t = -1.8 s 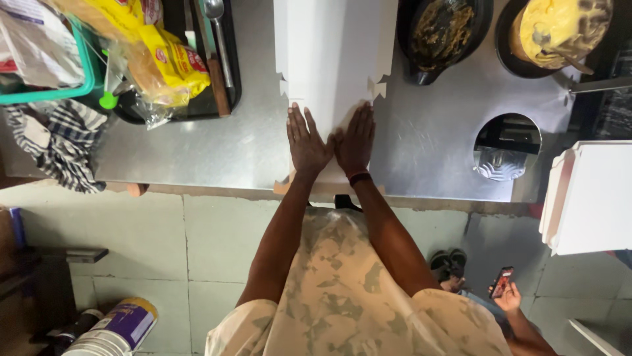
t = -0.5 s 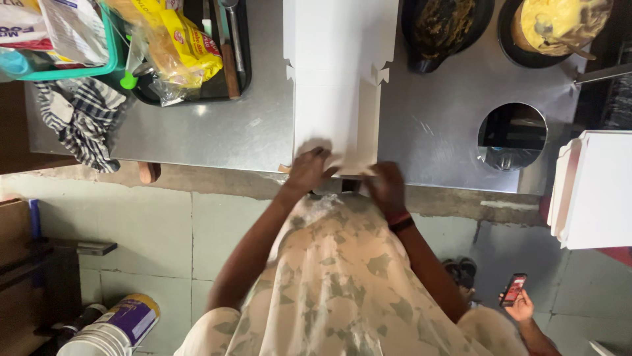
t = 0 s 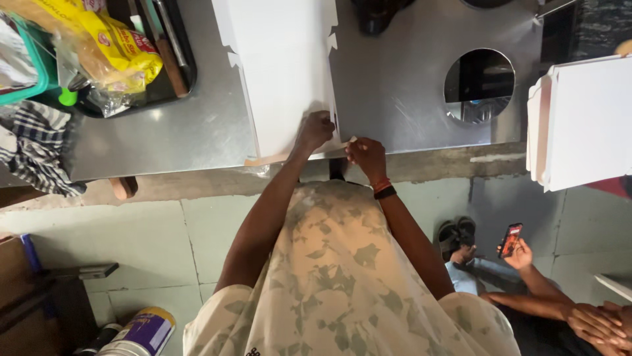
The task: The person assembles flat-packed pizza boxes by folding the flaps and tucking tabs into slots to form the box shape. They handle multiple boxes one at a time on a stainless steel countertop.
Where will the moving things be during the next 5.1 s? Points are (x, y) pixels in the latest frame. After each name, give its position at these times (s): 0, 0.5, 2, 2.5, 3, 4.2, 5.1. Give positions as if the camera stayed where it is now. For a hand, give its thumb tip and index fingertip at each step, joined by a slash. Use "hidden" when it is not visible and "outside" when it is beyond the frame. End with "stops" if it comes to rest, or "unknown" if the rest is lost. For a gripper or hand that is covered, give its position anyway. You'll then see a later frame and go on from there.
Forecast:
white and red cardboard pizza box: (284, 69) (289, 76) (297, 78) (303, 75) (301, 73) (291, 59) (294, 66)
left hand: (333, 122)/(334, 124) (340, 118)/(337, 119) (340, 120)/(340, 127) (346, 123)/(343, 126) (281, 127)/(303, 121) (304, 124)/(307, 126) (357, 129)/(360, 129)
right hand: (350, 142)/(348, 149) (348, 138)/(348, 146) (347, 134)/(352, 128) (356, 129)/(356, 124) (369, 130)/(373, 131) (319, 144)/(324, 145) (376, 139)/(379, 136)

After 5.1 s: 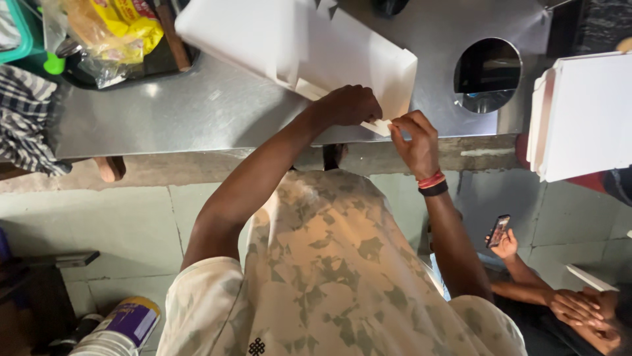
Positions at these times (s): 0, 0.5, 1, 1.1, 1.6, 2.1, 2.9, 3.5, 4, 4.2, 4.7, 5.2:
white and red cardboard pizza box: (308, 51) (308, 57) (326, 48) (325, 45) (323, 42) (324, 38) (317, 49) (314, 81) (291, 82) (273, 89) (266, 101) (265, 103)
left hand: (369, 118)/(372, 118) (383, 118)/(387, 118) (367, 120)/(370, 122) (361, 118)/(366, 120) (360, 116)/(363, 118) (365, 116)/(371, 115) (271, 103)/(264, 101) (282, 102)/(276, 85) (326, 109)/(327, 110) (314, 96)/(315, 96) (307, 96)/(310, 89) (309, 103)/(311, 101)
right hand: (391, 127)/(394, 124) (403, 126)/(403, 122) (380, 129)/(383, 127) (376, 129)/(378, 123) (377, 131)/(375, 124) (376, 126)/(374, 120) (358, 125)/(356, 107) (357, 121)/(351, 116) (344, 133)/(347, 126) (325, 136)/(328, 136) (314, 117)/(318, 126) (319, 106)/(319, 113)

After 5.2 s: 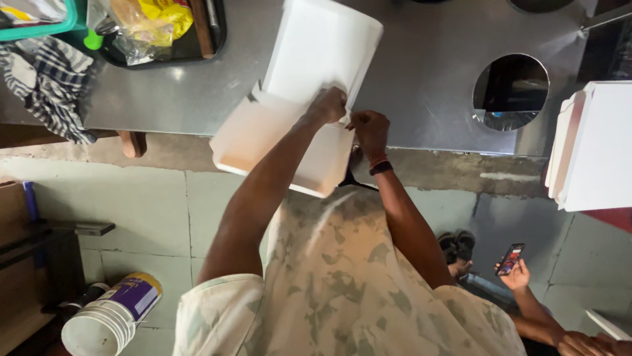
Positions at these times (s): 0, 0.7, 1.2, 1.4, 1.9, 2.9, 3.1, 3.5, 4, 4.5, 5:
white and red cardboard pizza box: (298, 104) (310, 127) (317, 125) (318, 126) (320, 127) (322, 135) (324, 134) (326, 137) (326, 135) (327, 133) (329, 138)
left hand: (342, 109)/(344, 108) (344, 128)/(355, 121) (362, 132)/(354, 137) (358, 134)/(348, 133) (362, 139)/(351, 141) (362, 134)/(355, 134) (363, 144)/(355, 131) (363, 139)/(364, 129) (361, 138)/(361, 127) (367, 142)/(366, 133) (369, 125)/(368, 128)
right hand: (352, 114)/(351, 121) (356, 120)/(357, 127) (359, 125)/(360, 130) (361, 121)/(362, 125) (365, 125)/(366, 128) (365, 130)/(367, 135) (368, 130)/(369, 136) (368, 129)/(372, 135) (369, 128)/(374, 134) (372, 126)/(372, 131) (412, 133)/(407, 132)

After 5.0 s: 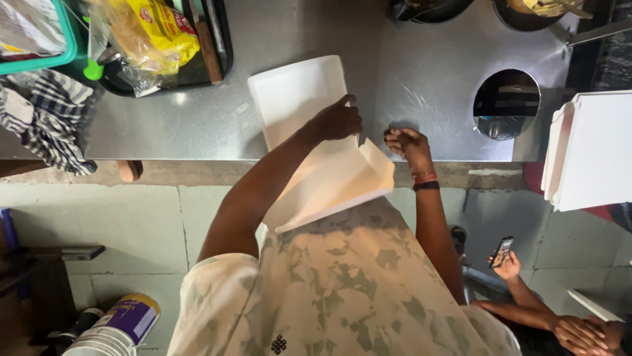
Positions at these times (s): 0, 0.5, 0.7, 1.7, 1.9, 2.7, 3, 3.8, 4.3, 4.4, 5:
white and red cardboard pizza box: (318, 143) (339, 104) (336, 83) (329, 86) (327, 90) (318, 113) (318, 116) (320, 92) (322, 97) (314, 112) (308, 119)
left hand: (356, 127)/(355, 130) (305, 64)/(309, 52) (288, 67)/(291, 53) (354, 114)/(352, 117) (356, 113)/(355, 115) (354, 115)/(354, 119) (353, 112)/(356, 114) (237, 75)/(242, 81) (266, 11)/(270, 18) (255, 43)/(260, 44) (255, 124)/(255, 108)
right hand: (398, 132)/(393, 131) (409, 138)/(399, 134) (386, 127)/(385, 118) (370, 97)/(372, 98) (368, 99)/(372, 100) (363, 108)/(364, 104) (362, 111)/(363, 105) (434, 72)/(414, 75) (402, 88)/(386, 91) (396, 93)/(378, 98) (343, 137)/(368, 108)

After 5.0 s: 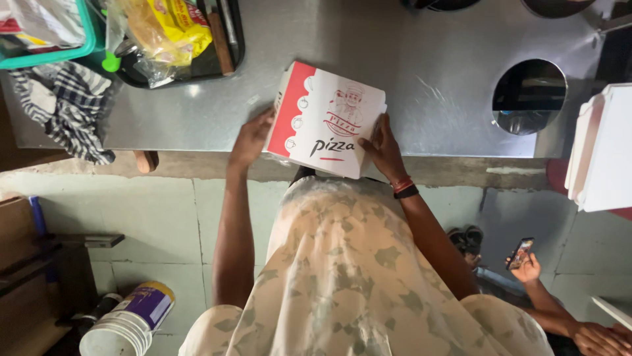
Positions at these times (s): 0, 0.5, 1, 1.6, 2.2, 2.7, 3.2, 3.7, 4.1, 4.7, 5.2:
white and red cardboard pizza box: (327, 120) (335, 111) (331, 112) (331, 113) (322, 119) (310, 123) (305, 123) (304, 115) (301, 116) (305, 117) (343, 110)
left hand: (275, 121)/(277, 106) (303, 111)/(294, 107) (298, 98)/(292, 88) (292, 91)/(289, 85) (286, 93)/(282, 83) (267, 102)/(269, 92) (260, 108)/(262, 95) (265, 102)/(263, 90) (265, 98)/(263, 90) (264, 100)/(267, 90) (319, 116)/(292, 86)
right hand: (360, 139)/(387, 112) (370, 115)/(377, 105) (373, 96)/(380, 97) (375, 96)/(378, 110) (368, 97)/(366, 106) (360, 109)/(357, 98) (337, 108)/(346, 86) (344, 105)/(345, 91) (345, 108)/(344, 95) (344, 101)/(348, 90) (390, 94)/(387, 99)

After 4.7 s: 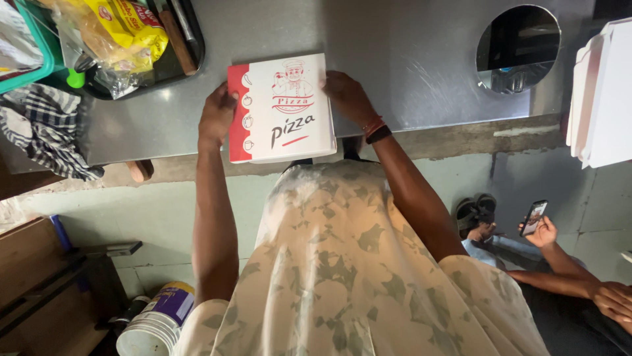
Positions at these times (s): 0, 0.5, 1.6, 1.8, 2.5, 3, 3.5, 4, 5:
white and red cardboard pizza box: (281, 109) (320, 97) (337, 100) (333, 95) (315, 94) (310, 98) (309, 102) (307, 100) (314, 62)
left hand: (237, 94)/(239, 84) (292, 107)/(259, 78) (313, 118)/(295, 85) (314, 117)/(283, 79) (267, 91)/(253, 66) (252, 88)/(246, 66) (255, 90)/(250, 81) (257, 100)/(246, 85) (305, 139)/(278, 102)
right hand: (320, 88)/(325, 75) (368, 76)/(366, 82) (390, 68)/(379, 77) (388, 67)/(378, 76) (366, 60)/(365, 69) (359, 58)/(357, 57) (353, 62)/(352, 64) (354, 63)/(352, 63) (364, 120)/(367, 75)

